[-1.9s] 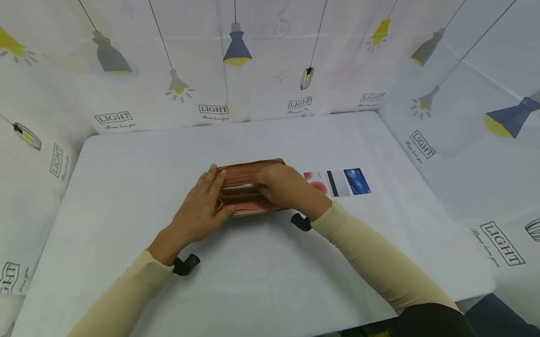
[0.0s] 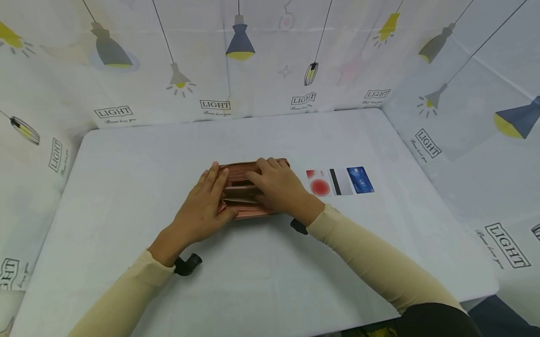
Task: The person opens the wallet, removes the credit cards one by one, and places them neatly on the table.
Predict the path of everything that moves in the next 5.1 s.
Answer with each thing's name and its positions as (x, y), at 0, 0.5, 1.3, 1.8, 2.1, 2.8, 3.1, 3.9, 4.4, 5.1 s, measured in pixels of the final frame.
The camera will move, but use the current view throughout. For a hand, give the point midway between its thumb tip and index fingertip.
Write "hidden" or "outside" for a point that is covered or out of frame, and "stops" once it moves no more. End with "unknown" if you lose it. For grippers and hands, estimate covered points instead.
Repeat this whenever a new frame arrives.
red card with black stripe: hidden hidden (245, 187) (245, 187) (245, 177) (361, 131) (389, 165) (383, 174) stops
right hand: (258, 184) (261, 183) (267, 184) (267, 184) (267, 175) (372, 142) (402, 171) (400, 182) (375, 154) (269, 179)

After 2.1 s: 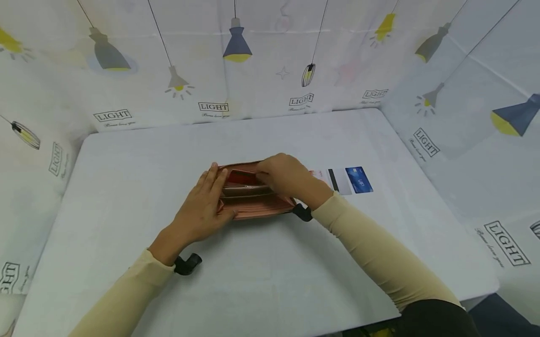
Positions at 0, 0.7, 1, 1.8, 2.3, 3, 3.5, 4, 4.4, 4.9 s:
red card with black stripe: (243, 178) (358, 131) (387, 164) (381, 174) stops
silver VIP card: hidden (256, 180) (256, 180) (256, 180) (256, 180) (256, 180) (250, 184) (254, 179) (312, 132) (386, 143)
right hand: (266, 176) (370, 141) (400, 170) (398, 181) (373, 153) (268, 180) (267, 185) (269, 176) (329, 135) (399, 147)

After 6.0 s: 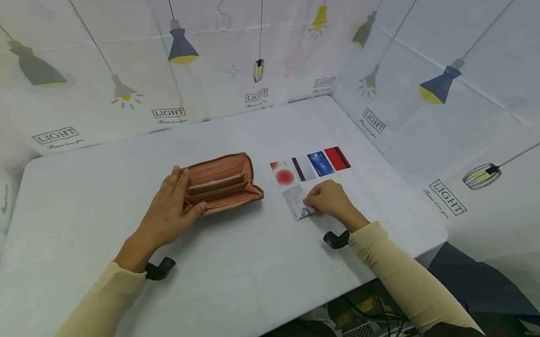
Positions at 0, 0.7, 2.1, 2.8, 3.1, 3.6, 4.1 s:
dark red VIP card: hidden hidden hidden (205, 174) (213, 157) (297, 152) (321, 196)
right hand: (312, 202) (249, 164) (223, 174) (226, 171) (233, 154) (312, 152) (334, 193)

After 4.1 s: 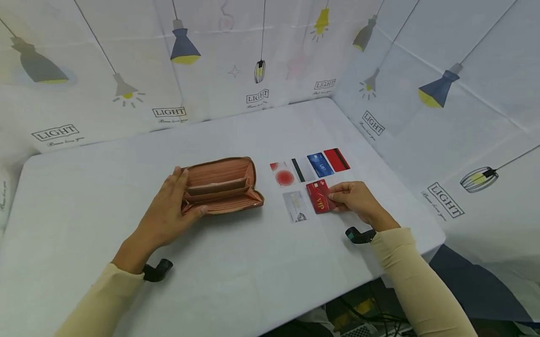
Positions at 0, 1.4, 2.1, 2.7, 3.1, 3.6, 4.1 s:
brown leather zip wallet: hidden (218, 182) (213, 180) (213, 185) (213, 187) (213, 190) (207, 195)
right hand: (333, 193) (250, 178) (242, 174) (243, 175) (244, 177) (243, 174) (232, 169)

